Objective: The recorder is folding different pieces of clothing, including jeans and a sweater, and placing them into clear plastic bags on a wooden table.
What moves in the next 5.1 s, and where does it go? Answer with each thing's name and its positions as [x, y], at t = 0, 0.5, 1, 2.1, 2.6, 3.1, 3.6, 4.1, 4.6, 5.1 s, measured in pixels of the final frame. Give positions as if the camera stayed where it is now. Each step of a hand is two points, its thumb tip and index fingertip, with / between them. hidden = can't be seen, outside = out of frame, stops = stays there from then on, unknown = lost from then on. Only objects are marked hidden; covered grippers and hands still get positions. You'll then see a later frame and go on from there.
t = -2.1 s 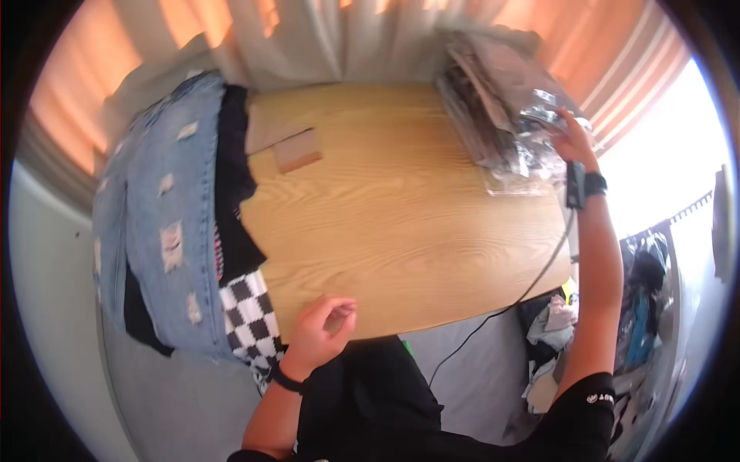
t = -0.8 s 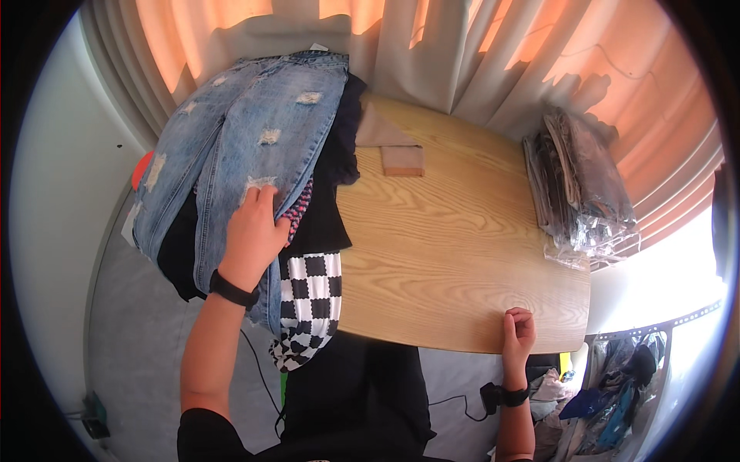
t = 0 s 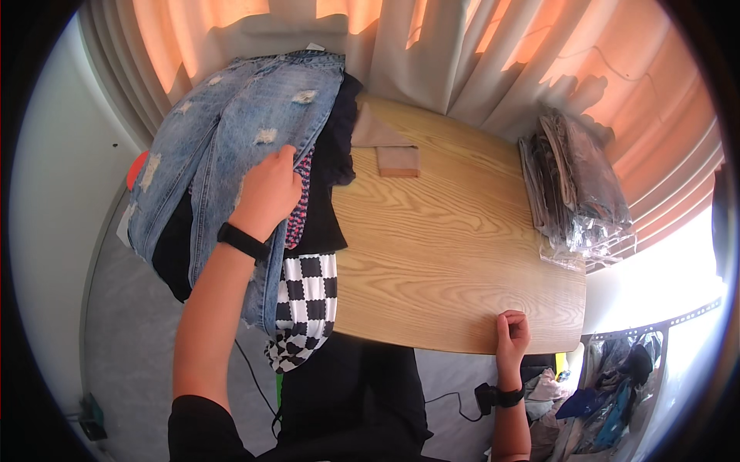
ripped light blue jeans: [235, 156] [234, 157] [232, 159] [233, 150] [300, 196] [328, 238] [314, 253] [332, 281] [337, 362] [344, 331]
left hand: [294, 172]/[292, 154] [294, 174]/[290, 159] [292, 176]/[292, 160] [319, 114]/[316, 103] [459, 263]/[469, 244] [405, 346]/[432, 328] [277, 347]/[283, 337] [212, 336]/[211, 333] [137, 360]/[119, 353] [126, 340]/[118, 332]

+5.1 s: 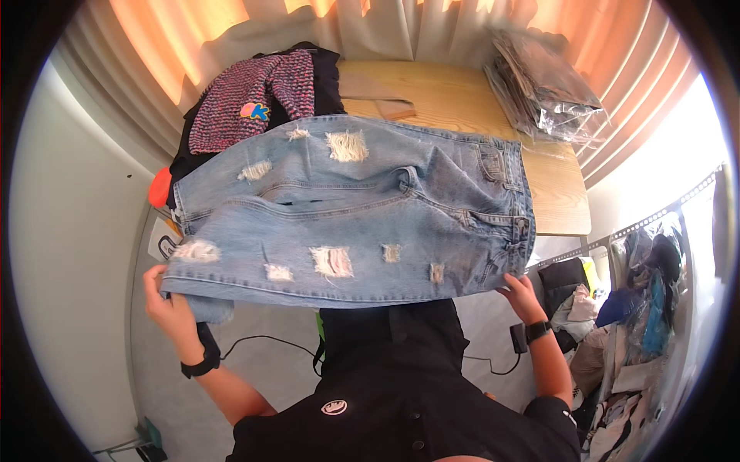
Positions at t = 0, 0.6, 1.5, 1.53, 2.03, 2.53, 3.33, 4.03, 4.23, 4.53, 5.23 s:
ripped light blue jeans: [358, 214] [385, 192] [385, 183] [385, 187] [394, 193] [402, 194] [404, 203] [410, 200] [432, 202] [471, 213] [467, 212]
left hand: [170, 278]/[163, 269] [190, 176]/[185, 161] [199, 155]/[195, 158] [209, 159]/[204, 160] [211, 164]/[207, 163] [221, 189]/[227, 192] [258, 197]/[256, 186] [213, 157]/[209, 145] [315, 122]/[305, 102] [471, 230]/[482, 195] [491, 229]/[489, 209]
right hand: [511, 274]/[509, 266] [573, 162]/[565, 159] [607, 199]/[614, 195] [605, 200]/[613, 197] [597, 195]/[604, 198] [576, 250]/[577, 248] [529, 248]/[525, 244] [543, 245]/[535, 233] [546, 245]/[542, 234] [558, 246]/[550, 231] [564, 236]/[556, 225]

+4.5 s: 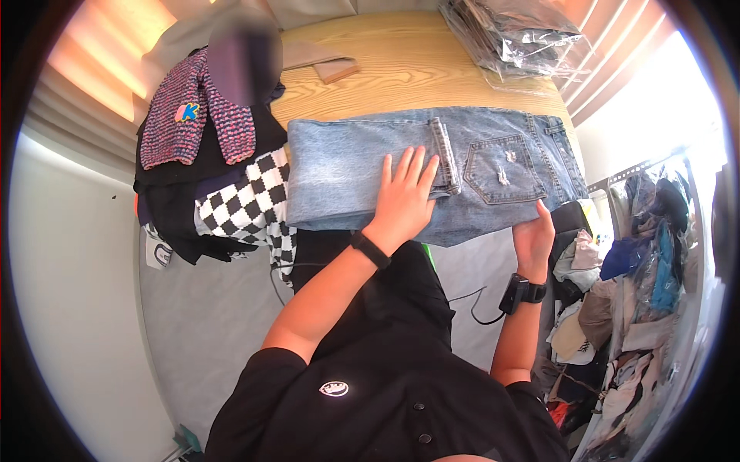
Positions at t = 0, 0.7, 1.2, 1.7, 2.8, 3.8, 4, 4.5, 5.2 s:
ripped light blue jeans: [434, 173] [432, 171] [433, 171] [420, 168] [419, 169] [427, 173] [430, 172] [432, 175] [447, 153]
left hand: [434, 194]/[438, 153] [457, 190]/[452, 167] [463, 196]/[457, 169] [300, 162]/[295, 142] [333, 140]/[318, 117] [314, 206]/[294, 183] [315, 205]/[293, 208] [305, 189]/[290, 184] [318, 159]/[315, 139]
right hand: [544, 201]/[533, 183] [551, 187]/[542, 174] [551, 188]/[541, 176] [420, 257]/[407, 249] [327, 210]/[323, 234] [557, 219]/[548, 210] [577, 202]/[564, 194] [560, 180]/[563, 173] [567, 152]/[584, 144]

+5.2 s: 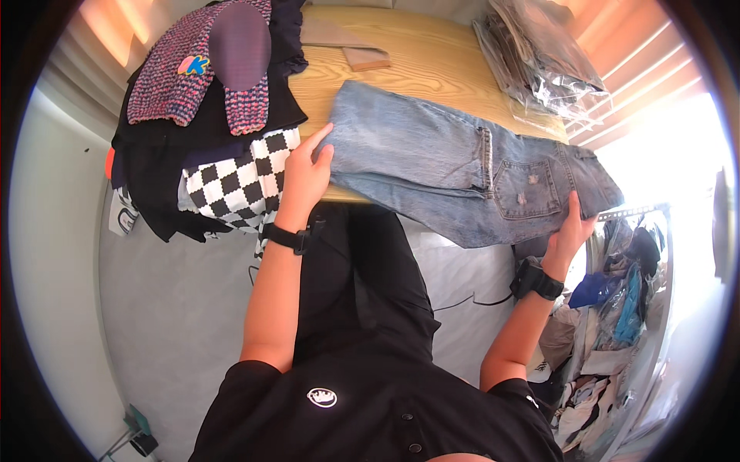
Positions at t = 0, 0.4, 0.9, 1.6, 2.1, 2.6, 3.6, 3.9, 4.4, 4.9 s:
ripped light blue jeans: [462, 167] [417, 147] [404, 135] [406, 152] [406, 158] [402, 159] [395, 157] [400, 155] stops
left hand: [333, 146]/[333, 124] [329, 155]/[338, 124] [329, 157]/[339, 142] [332, 172]/[310, 144] [331, 162]/[295, 125] [374, 185]/[343, 135] unknown
right hand: [573, 190]/[587, 187] [404, 169]/[377, 140] [380, 160]/[354, 143] [500, 210]/[509, 171] [490, 186]/[495, 153] [422, 161]/[446, 117] [392, 128]/[412, 93] [401, 129]/[419, 94] [639, 235]/[645, 222] [659, 300]/[670, 294]

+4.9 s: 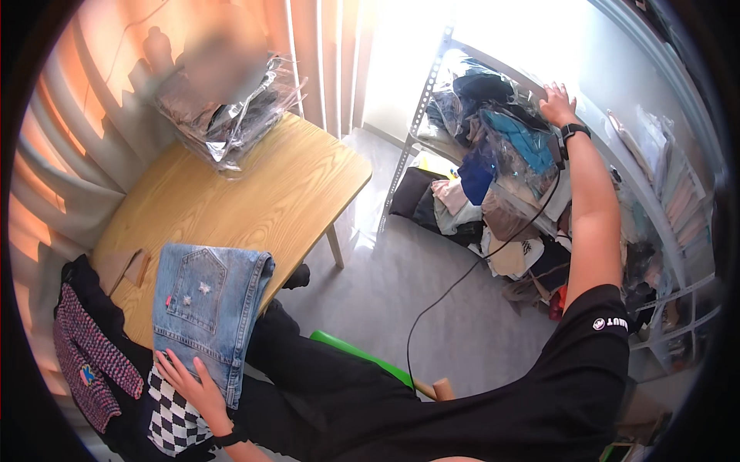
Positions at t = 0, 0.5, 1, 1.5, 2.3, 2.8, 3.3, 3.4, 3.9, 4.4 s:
ripped light blue jeans: [208, 310] [208, 310] [210, 317] [229, 321] [254, 339] [256, 326] [278, 326] [268, 345] [270, 379] [268, 381]
clear plastic bag: hidden hidden [508, 147] [240, 346] [129, 298] [129, 298] [133, 289] [137, 283] [144, 280] [148, 292]
left hand: [196, 359]/[169, 348] [194, 358]/[168, 347] [186, 355]/[153, 341] [212, 363]/[192, 353] [255, 390]/[241, 370] [320, 395]/[247, 365] [159, 330]/[153, 314] [161, 330]/[156, 311] [159, 328]/[153, 308] [147, 332]/[144, 322]
right hand: [545, 102]/[549, 84] [548, 97]/[550, 87] [569, 164]/[575, 152] [430, 291]/[435, 273] [296, 330]/[291, 319] [293, 390]/[278, 355] [316, 375]/[299, 343] [319, 385]/[296, 354] [339, 393]/[301, 367] [338, 394]/[300, 367]

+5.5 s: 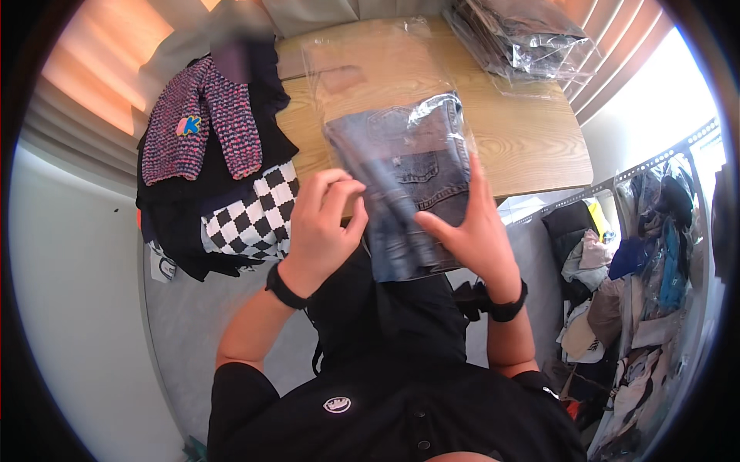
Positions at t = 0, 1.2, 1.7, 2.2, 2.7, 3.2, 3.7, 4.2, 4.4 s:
ripped light blue jeans: [405, 185] [416, 193] [402, 182] [382, 123] [379, 110] [462, 68] outside outside outside
clear plastic bag: [387, 104] [393, 123] [386, 120] [387, 129] [383, 121] [458, 70] [519, 2] [512, 0] [512, 0]
left hand: [359, 199]/[360, 186] [393, 209]/[421, 213] [420, 212]/[420, 187] [417, 240]/[411, 196] [414, 248]/[411, 204] [396, 246]/[405, 236] [366, 192]/[365, 175] stops
right hand: [429, 214]/[483, 156] [473, 243]/[445, 227] [450, 237]/[440, 222] [418, 159]/[409, 154] [407, 151]/[416, 131] [512, 70]/[503, 54] [560, 22]/[559, 22] [597, 64]/[592, 59] [489, 168]/[493, 135]

